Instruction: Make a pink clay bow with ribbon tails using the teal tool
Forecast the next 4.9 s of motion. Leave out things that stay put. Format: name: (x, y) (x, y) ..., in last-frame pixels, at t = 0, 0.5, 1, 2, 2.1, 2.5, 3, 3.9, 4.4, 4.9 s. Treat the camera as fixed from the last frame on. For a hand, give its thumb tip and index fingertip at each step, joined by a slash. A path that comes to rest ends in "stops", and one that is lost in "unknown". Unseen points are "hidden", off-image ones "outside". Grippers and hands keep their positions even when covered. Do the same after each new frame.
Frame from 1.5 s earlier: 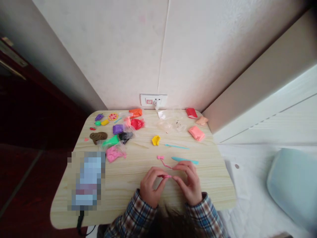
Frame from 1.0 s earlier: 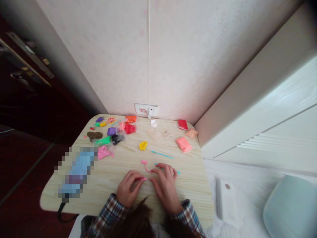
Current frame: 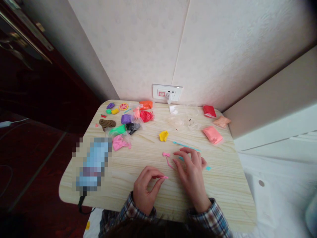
pink clay bow: (166, 154) (169, 153) (170, 158) (168, 160) (168, 160) (170, 159) (171, 159) (171, 162) stops
short pink clay piece: (165, 177) (165, 177) (163, 176) (167, 165) (167, 164) (168, 164) (171, 165) (170, 167) hidden hidden
left hand: (163, 177)/(164, 179) (163, 176)/(164, 178) (162, 175)/(163, 177) (161, 165)/(163, 162) (165, 164)/(167, 161) (169, 162)/(170, 162) (173, 167)/(173, 162) (174, 165)/(172, 165) (171, 164)/(172, 166) (171, 165)/(170, 160)
right hand: (177, 159)/(174, 155) (174, 156)/(172, 153) (175, 162)/(173, 158) (173, 163)/(172, 160) (174, 163)/(173, 160) (174, 163)/(174, 159) (176, 163)/(176, 160) stops

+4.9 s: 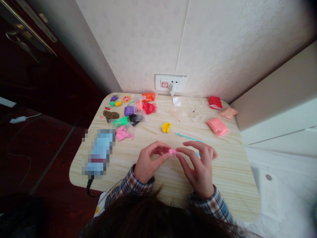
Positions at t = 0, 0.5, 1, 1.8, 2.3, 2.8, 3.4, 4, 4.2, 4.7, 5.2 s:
pink clay bow: (173, 151) (172, 152) (171, 154) (171, 154) (170, 149) (171, 147) (168, 147) stops
short pink clay piece: hidden hidden hidden hidden hidden hidden hidden (161, 158) (161, 156) (173, 156) (177, 153)
left hand: (172, 154)/(171, 150) (170, 154)/(174, 154) (168, 156)/(174, 154) (169, 155)/(173, 154) (168, 152)/(173, 151) (171, 147)/(173, 147) (169, 147)/(169, 143) (163, 157)/(160, 155) (165, 155)/(163, 155) (177, 158)/(177, 156) (178, 155)/(177, 154)
right hand: (179, 154)/(178, 150) (178, 155)/(176, 151) (178, 156)/(176, 152) (177, 156)/(175, 152) (174, 157)/(173, 149) (176, 156)/(174, 156) (176, 159)/(176, 162) (196, 157)/(195, 154) (194, 158)/(193, 153) (179, 157)/(176, 157) (182, 154)/(178, 154)

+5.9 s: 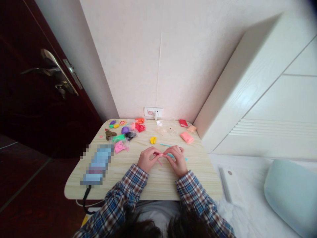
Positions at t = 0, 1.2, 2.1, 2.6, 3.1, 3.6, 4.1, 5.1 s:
short pink clay piece: (161, 155) (158, 137) (156, 133) (158, 136) (160, 136) (160, 138) stops
teal clay knife: (176, 157) (176, 157) (171, 146) (165, 135) stops
left hand: (163, 155)/(162, 156) (158, 134)/(157, 136) (156, 131)/(156, 134) (160, 134)/(158, 135) (161, 136)/(159, 138) (164, 139)/(161, 139) stops
right hand: (164, 155)/(164, 155) (167, 149)/(167, 145) (173, 149)/(172, 148) (161, 134)/(160, 136) (160, 135)/(160, 136) (160, 139)/(161, 138) (160, 139)/(161, 137) (162, 137)/(163, 141)

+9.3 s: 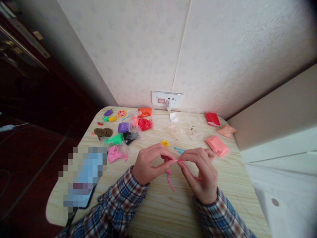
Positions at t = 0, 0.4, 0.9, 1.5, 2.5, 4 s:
teal clay knife: (183, 153) (183, 153) (183, 153) (183, 153) (183, 153) (210, 166)
left hand: (175, 161)/(175, 161) (176, 161)/(176, 160) (177, 161)/(176, 161) (176, 161)/(177, 160) (177, 161)/(176, 161) (167, 186)/(166, 185)
right hand: (180, 162)/(179, 161) (182, 162)/(180, 161) (181, 162)/(179, 161) (180, 163)/(180, 161) (179, 162)/(179, 162) (217, 175)/(213, 171)

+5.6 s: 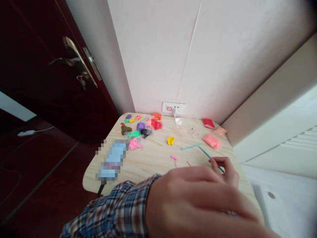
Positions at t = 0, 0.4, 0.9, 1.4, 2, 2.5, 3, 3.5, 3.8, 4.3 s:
teal clay knife: (208, 155) (200, 166) (199, 166) (201, 165) (206, 164) (196, 165) (192, 163) (193, 161) (195, 163) (199, 163)
left hand: (201, 221)/(211, 225) (183, 178)/(188, 172) (188, 178)/(192, 166) (189, 173)/(194, 165) (186, 170)/(191, 164) (185, 169)/(189, 163) (185, 167)/(188, 165) (185, 166)/(189, 159) (187, 171)/(192, 161) (188, 171)/(194, 163)
right hand: (211, 160)/(212, 161) (205, 171)/(205, 173) (203, 170)/(202, 169) (204, 168)/(202, 164) (210, 168)/(208, 165) (200, 173)/(195, 164) (199, 176)/(192, 162) (199, 176)/(193, 162) (200, 175)/(194, 163) (203, 172)/(199, 162)

